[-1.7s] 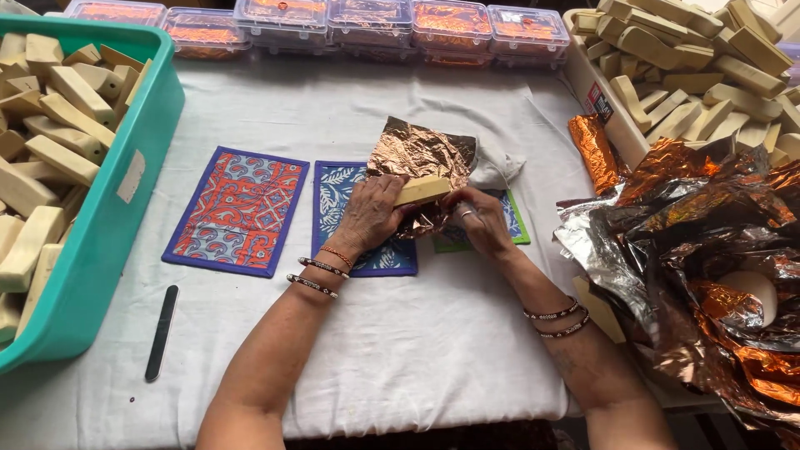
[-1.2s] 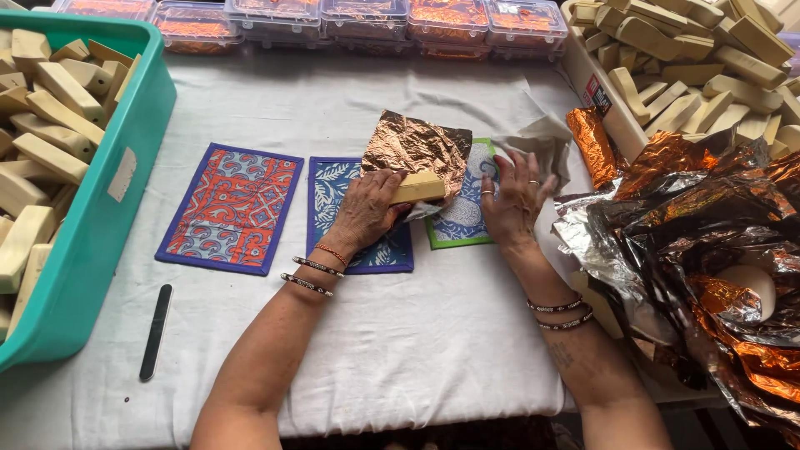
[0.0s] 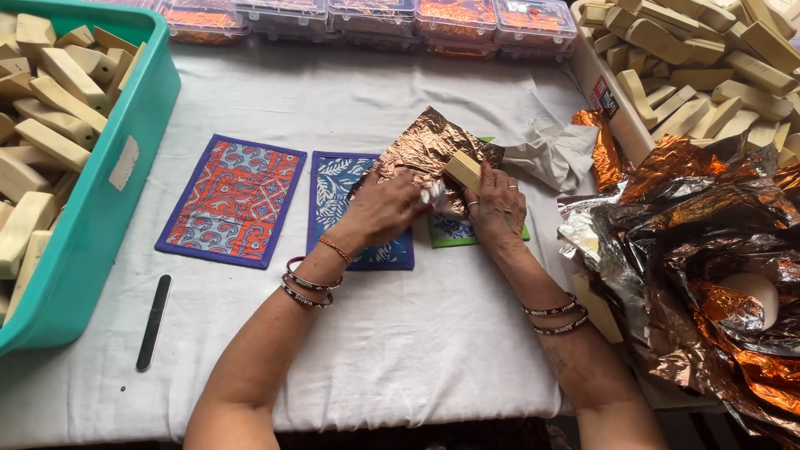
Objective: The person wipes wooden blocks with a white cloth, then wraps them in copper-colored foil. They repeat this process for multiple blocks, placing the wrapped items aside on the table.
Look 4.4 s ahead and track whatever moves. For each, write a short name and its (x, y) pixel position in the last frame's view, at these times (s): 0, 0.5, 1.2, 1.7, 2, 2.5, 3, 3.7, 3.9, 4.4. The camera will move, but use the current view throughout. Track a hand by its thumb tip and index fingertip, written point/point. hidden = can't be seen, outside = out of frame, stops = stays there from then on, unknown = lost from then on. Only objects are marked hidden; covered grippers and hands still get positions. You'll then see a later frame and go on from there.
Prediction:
wooden block: (466, 172) (482, 162) (468, 158) (474, 155) (477, 153) (453, 165) (462, 171) (428, 189) stops
copper and silver foil sheet: (425, 156) (421, 165) (405, 140) (401, 137) (401, 131) (436, 142) (431, 143) stops
left hand: (425, 201)/(416, 181) (408, 227)/(432, 201) (376, 164)/(394, 162) (383, 183)/(394, 155) (401, 195)/(400, 181) (426, 223)/(431, 214) (416, 227)/(423, 212) (413, 212)/(409, 179) (416, 207)/(416, 184) (416, 217)/(414, 162)
right hand: (465, 193)/(487, 163) (477, 177)/(501, 155) (472, 177)/(501, 144) (470, 173)/(493, 148) (471, 170)/(495, 147) (454, 185)/(476, 151) (461, 187)/(480, 160) (438, 205)/(437, 172) (438, 204)/(436, 174) (433, 203)/(431, 168)

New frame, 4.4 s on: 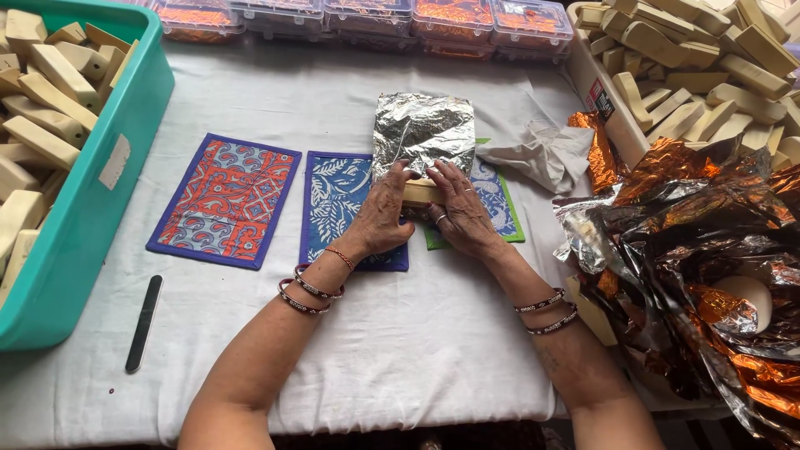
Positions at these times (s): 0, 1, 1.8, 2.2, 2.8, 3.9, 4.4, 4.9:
copper and silver foil sheet: (424, 144) (420, 146) (408, 157) (404, 165) (400, 159) (398, 165) (405, 170) (414, 177)
left hand: (414, 219)/(412, 164) (408, 203)/(412, 193) (410, 180)/(402, 181) (407, 188)/(409, 180) (426, 209)/(414, 179) (420, 215)/(410, 196) (413, 207)/(408, 185) (411, 194)/(405, 191)
right hand: (430, 205)/(429, 170) (428, 211)/(426, 179) (434, 194)/(433, 185) (434, 190)/(438, 187) (436, 194)/(435, 188) stops

